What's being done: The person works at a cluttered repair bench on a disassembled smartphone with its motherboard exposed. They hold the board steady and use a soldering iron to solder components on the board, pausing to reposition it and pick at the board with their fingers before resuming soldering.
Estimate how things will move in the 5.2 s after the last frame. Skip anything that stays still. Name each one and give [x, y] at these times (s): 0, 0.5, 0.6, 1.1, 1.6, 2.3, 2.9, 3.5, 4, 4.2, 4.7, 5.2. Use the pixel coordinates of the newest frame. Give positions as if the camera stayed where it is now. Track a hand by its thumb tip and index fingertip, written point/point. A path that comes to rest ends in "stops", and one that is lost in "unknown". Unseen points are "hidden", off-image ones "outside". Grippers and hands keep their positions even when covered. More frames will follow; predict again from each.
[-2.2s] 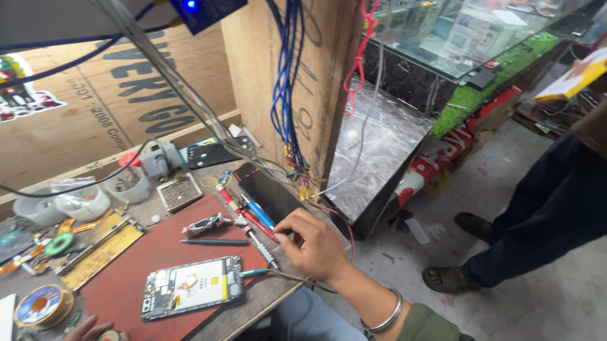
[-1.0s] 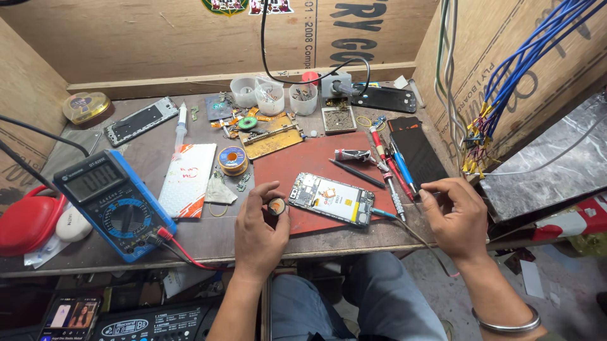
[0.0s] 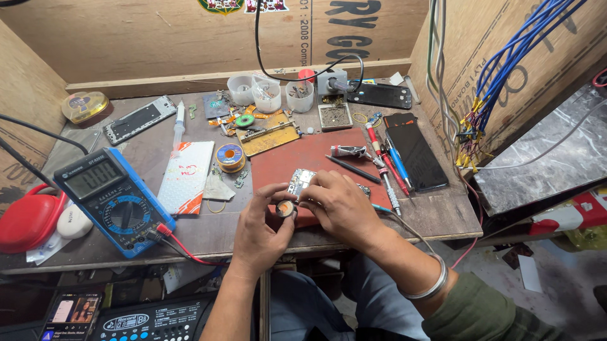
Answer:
opened smartphone with exposed motherboard: [305, 184] [307, 185] [308, 182] [312, 182] [337, 197] stops
small round flux container: [285, 208] [280, 210] [281, 211] [282, 213] [277, 211] [272, 210] [274, 210] stops
orange flex cable: hidden hidden hidden hidden hidden hidden [383, 132] [349, 135] [324, 157] [326, 149] [321, 147] [332, 163]
right hand: [306, 206]/[304, 201] [311, 206]/[308, 202] [309, 207]/[306, 204] [314, 207]/[311, 203] [370, 185]/[378, 181] [386, 149]/[389, 141] [388, 141]/[386, 128] [369, 146]/[361, 125] [336, 166]/[334, 159] [335, 159]/[333, 154] [329, 165]/[328, 159] [329, 156]/[326, 149]

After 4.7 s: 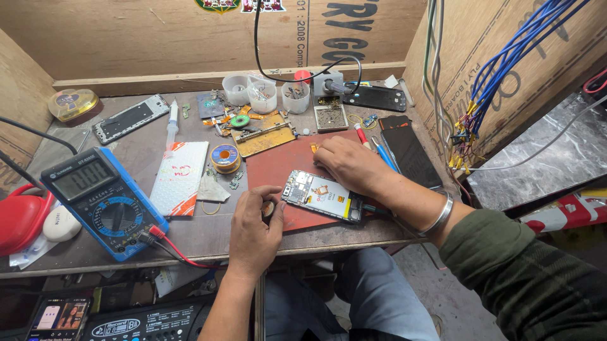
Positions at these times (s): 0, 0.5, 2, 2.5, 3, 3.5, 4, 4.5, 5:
opened smartphone with exposed motherboard: [322, 196] [322, 196] [322, 196] [322, 196] [322, 196] [322, 196] [322, 196] [322, 196] [302, 185]
orange flex cable: [314, 149] [325, 164] [325, 160] stops
tiny dark phone component: hidden [315, 155] [282, 193] [266, 188] [284, 200] [286, 202] [287, 204] hidden hidden
left hand: [281, 205]/[276, 189] [283, 204]/[276, 188] [278, 199]/[275, 189] [266, 195]/[262, 189] [283, 206]/[280, 201] [283, 208]/[282, 205] [284, 210]/[282, 206] [278, 205]/[273, 193] [281, 211]/[273, 189]
right hand: [322, 166]/[321, 161] [322, 157]/[319, 151] [285, 198]/[281, 177] [302, 184]/[308, 157] [312, 169]/[317, 150] [310, 170]/[309, 159] [293, 211]/[291, 198] [293, 215]/[296, 204] [298, 215]/[303, 202]

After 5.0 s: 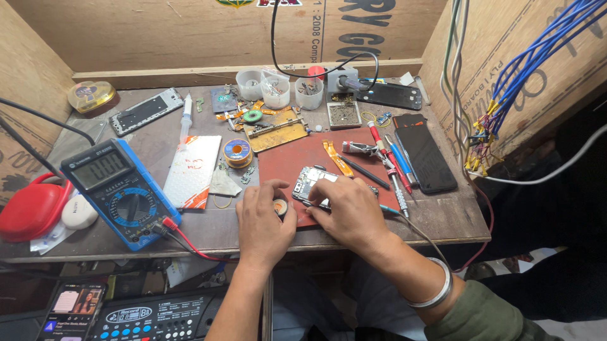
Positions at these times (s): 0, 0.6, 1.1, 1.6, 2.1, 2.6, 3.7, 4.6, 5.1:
opened smartphone with exposed motherboard: [318, 183] [321, 182] [321, 182] [334, 179] [327, 181] [326, 183] [325, 181] [326, 183] [321, 182]
small round flux container: [280, 207] [283, 203] [282, 203] [282, 204] [284, 203] [285, 203] [286, 203] [290, 202] [292, 201]

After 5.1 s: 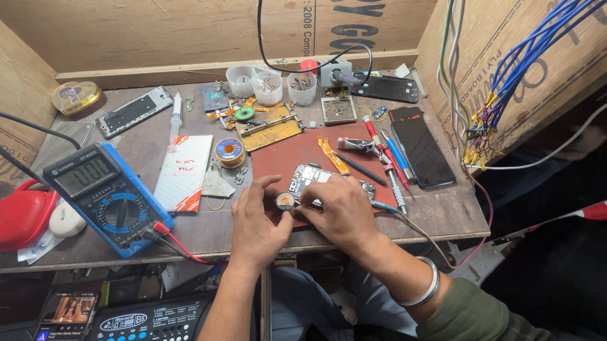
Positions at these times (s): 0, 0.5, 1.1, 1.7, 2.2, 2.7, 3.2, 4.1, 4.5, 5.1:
opened smartphone with exposed motherboard: [314, 180] [319, 187] [332, 192] stops
grey soldering iron: [346, 78] [346, 78] [346, 78] [346, 78] [346, 78] [348, 77] [394, 124] [435, 188] [434, 187] [431, 184]
left hand: [286, 213]/[278, 179] [287, 214]/[278, 178] [296, 215]/[282, 178] [305, 213]/[281, 180] [293, 202]/[275, 179] [283, 193]/[275, 182] [280, 194]/[276, 185] [316, 216]/[297, 188] [315, 214]/[296, 195] [315, 214]/[298, 194]
right hand: [297, 212]/[306, 204] [314, 203]/[321, 197] [380, 185]/[383, 182] [390, 166]/[387, 156] [370, 156]/[366, 146] [330, 101]/[351, 72] [374, 120]/[368, 102] [415, 176]/[400, 163] [415, 177]/[399, 164] [410, 178]/[395, 159]

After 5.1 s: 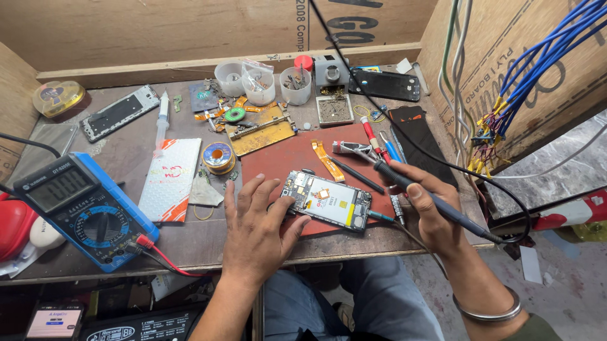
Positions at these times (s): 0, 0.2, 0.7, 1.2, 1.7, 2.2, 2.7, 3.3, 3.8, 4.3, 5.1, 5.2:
grey soldering iron: [430, 197] [407, 194] [366, 190] [369, 169] [365, 179] [367, 174] stops
right hand: [408, 187]/[393, 164] [370, 190]/[367, 162] [327, 192]/[325, 176] [330, 173]/[324, 159] [331, 190]/[324, 175] [331, 187]/[325, 172] [328, 192]/[322, 175] [324, 199]/[325, 187] stops

